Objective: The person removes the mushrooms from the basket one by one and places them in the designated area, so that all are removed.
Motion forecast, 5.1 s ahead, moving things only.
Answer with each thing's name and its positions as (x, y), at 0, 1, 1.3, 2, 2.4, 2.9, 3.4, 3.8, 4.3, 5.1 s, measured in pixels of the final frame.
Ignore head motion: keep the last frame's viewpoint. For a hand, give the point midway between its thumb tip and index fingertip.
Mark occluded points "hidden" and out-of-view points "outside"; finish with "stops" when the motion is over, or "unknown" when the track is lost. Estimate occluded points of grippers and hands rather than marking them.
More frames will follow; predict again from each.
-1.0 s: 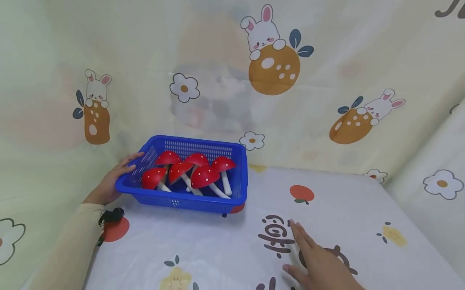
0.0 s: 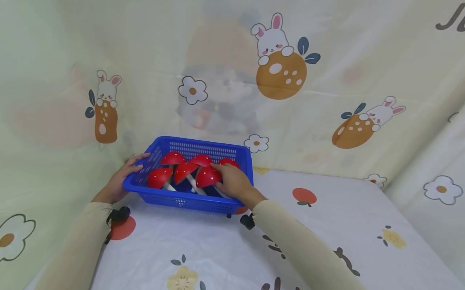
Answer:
red-capped toy mushroom: (209, 179) (211, 174) (224, 162) (274, 158) (270, 170) (269, 178) (273, 177) stops
right hand: (221, 173) (225, 163) (238, 153) (285, 155) (277, 168) (271, 174) (258, 164) (244, 166) (240, 164) (240, 155)

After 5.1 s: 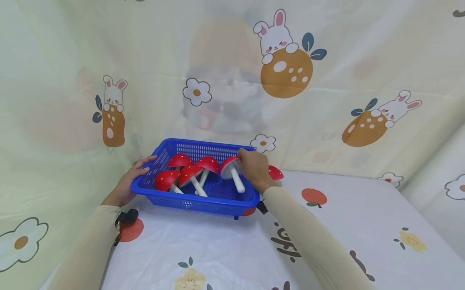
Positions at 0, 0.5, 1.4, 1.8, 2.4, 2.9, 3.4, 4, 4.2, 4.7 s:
red-capped toy mushroom: (232, 168) (249, 156) (297, 168) (298, 175) (298, 178) (305, 178) stops
right hand: (246, 156) (267, 147) (307, 162) (310, 168) (309, 174) (284, 170) (230, 158) (205, 165) (201, 171) (200, 171)

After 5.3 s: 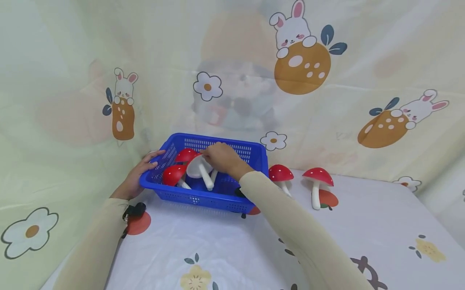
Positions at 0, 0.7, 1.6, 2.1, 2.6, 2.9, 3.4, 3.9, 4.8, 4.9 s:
red-capped toy mushroom: (201, 168) (254, 140) (352, 168) (353, 183) (353, 190) (356, 191) (360, 195) stops
right hand: (210, 155) (270, 131) (367, 163) (366, 181) (365, 188) (356, 184) (313, 161) (246, 135) (225, 159) (225, 159)

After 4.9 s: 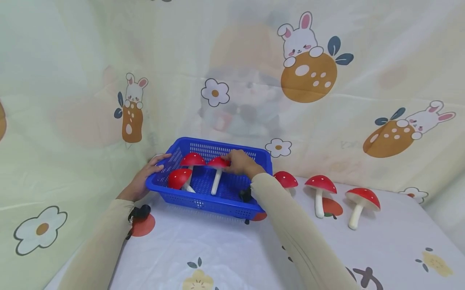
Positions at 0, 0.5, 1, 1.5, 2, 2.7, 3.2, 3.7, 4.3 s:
red-capped toy mushroom: (219, 168) (222, 169) (228, 157) (269, 155) (289, 180) (282, 211) (282, 218) (283, 222) (287, 213)
right hand: (230, 163) (235, 160) (241, 146) (282, 145) (302, 171) (291, 199) (290, 212) (286, 215) (226, 139)

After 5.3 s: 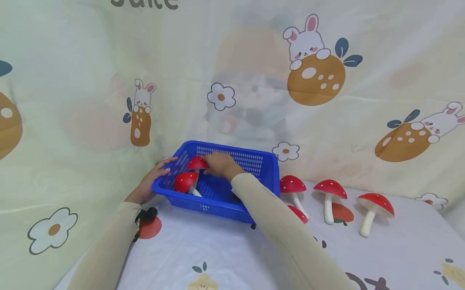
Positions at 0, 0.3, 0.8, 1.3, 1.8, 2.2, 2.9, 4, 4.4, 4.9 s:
red-capped toy mushroom: (198, 166) (198, 167) (201, 164) (201, 165) (209, 160) (219, 150) (299, 180) (331, 215) (325, 223) (324, 224)
right hand: (211, 166) (210, 166) (213, 159) (214, 159) (223, 151) (233, 139) (314, 172) (345, 210) (336, 218) (325, 223)

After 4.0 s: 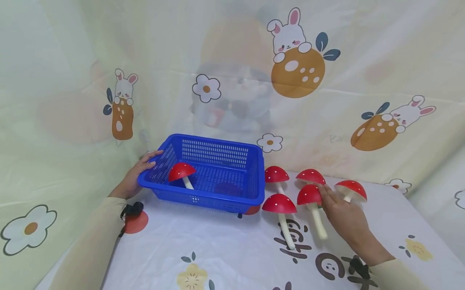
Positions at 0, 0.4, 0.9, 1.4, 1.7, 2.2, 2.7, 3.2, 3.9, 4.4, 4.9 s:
red-capped toy mushroom: (312, 202) (306, 209) stops
red-capped toy mushroom: (183, 174) (183, 174) (183, 174) (183, 174) (183, 174) (180, 174) (181, 170) (201, 154) (301, 162) (348, 198) (344, 223)
right hand: (325, 197) (317, 205) (307, 209) (224, 165) (204, 164) (195, 172) (199, 165) (219, 144) (316, 153) (363, 193) (359, 225)

